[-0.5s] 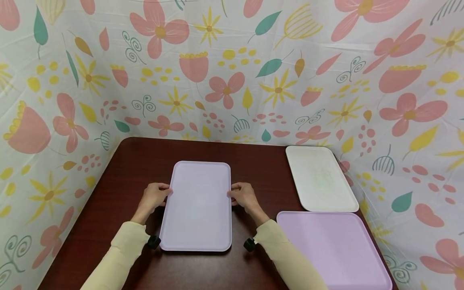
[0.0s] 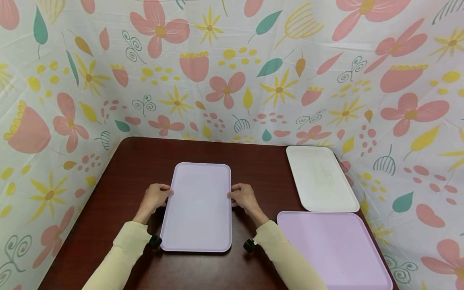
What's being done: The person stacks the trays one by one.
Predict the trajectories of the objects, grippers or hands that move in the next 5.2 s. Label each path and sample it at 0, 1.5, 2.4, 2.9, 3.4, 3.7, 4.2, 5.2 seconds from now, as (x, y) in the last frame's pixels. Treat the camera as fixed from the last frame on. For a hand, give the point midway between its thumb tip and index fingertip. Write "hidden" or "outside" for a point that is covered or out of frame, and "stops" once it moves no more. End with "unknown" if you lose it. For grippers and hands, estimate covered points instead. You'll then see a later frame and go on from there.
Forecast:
left hand: (179, 190) (179, 193) (180, 192) (179, 194) (179, 194) (179, 194) (179, 193) (193, 182)
right hand: (237, 191) (238, 193) (237, 192) (237, 192) (237, 192) (238, 190) (243, 185) (280, 182)

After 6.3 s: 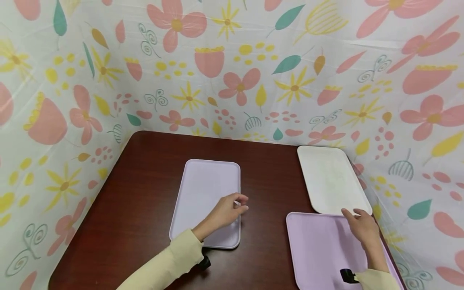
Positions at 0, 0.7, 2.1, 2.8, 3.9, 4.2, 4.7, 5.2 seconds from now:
pinkish purple tray: (341, 252) (341, 252) (326, 251) (312, 248) (303, 233) (296, 222) (284, 197) (278, 186)
left hand: (255, 204) (270, 211) (282, 227) (275, 226) (265, 211) (258, 206) (247, 196) (244, 194)
right hand: (358, 209) (381, 235) (368, 242) (362, 237) (351, 208) (349, 205) (351, 195) (331, 194)

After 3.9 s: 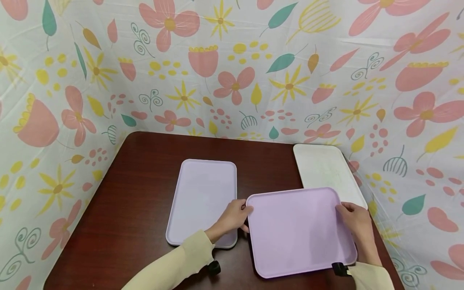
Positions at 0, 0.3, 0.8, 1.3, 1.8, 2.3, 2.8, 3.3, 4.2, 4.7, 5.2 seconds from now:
pinkish purple tray: (299, 230) (292, 220) (280, 195) (274, 185) (276, 186) (276, 188) (278, 187) (270, 192) (257, 197) (251, 196) (244, 197)
left hand: (261, 209) (254, 205) (243, 195) (241, 193) (245, 195) (246, 195) (242, 183) (238, 167) (241, 174) (233, 179) (226, 179)
right hand: (347, 205) (345, 202) (346, 192) (327, 192) (314, 191) (313, 192) (316, 189) (310, 190) (296, 190) (291, 189) (286, 187)

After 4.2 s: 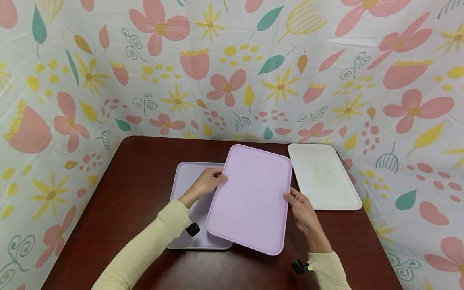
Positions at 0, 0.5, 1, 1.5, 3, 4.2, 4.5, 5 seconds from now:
pinkish purple tray: (252, 197) (246, 196) (238, 197) (226, 194) (209, 198) (204, 203) stops
left hand: (235, 174) (228, 180) (220, 180) (205, 177) (188, 182) (184, 187) stops
right hand: (291, 188) (285, 188) (280, 187) (266, 180) (249, 185) (243, 191) (243, 193) (241, 194)

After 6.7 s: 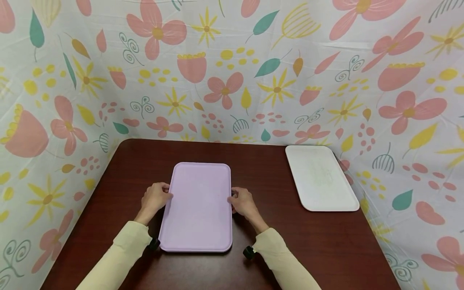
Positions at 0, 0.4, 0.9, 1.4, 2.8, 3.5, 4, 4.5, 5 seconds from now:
left hand: (178, 192) (178, 192) (178, 195) (178, 195) (179, 195) (178, 195) (181, 186) (206, 179) (246, 178)
right hand: (237, 193) (237, 193) (237, 194) (237, 194) (267, 184) (300, 180) (327, 182) (349, 186) (362, 187)

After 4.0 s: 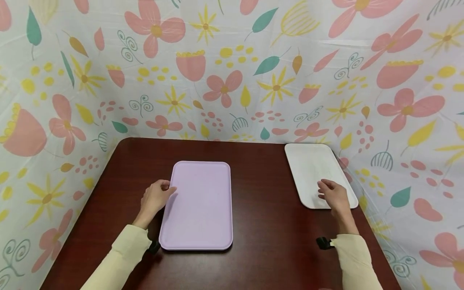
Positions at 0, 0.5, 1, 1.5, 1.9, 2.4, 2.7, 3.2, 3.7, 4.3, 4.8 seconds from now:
white tray: (320, 175) (320, 175) (320, 175) (320, 175) (319, 174) (317, 174) (312, 175) (302, 178) (294, 184) (288, 189) (284, 194)
left hand: (180, 185) (206, 177) (246, 176) (270, 178) (275, 179) (274, 181) (272, 179) (268, 176) (265, 173) (263, 173) (265, 179)
right hand: (326, 180) (348, 183) (360, 185) (366, 185) (361, 187) (356, 196) (350, 196) (337, 205) (327, 214) (324, 216) (323, 221)

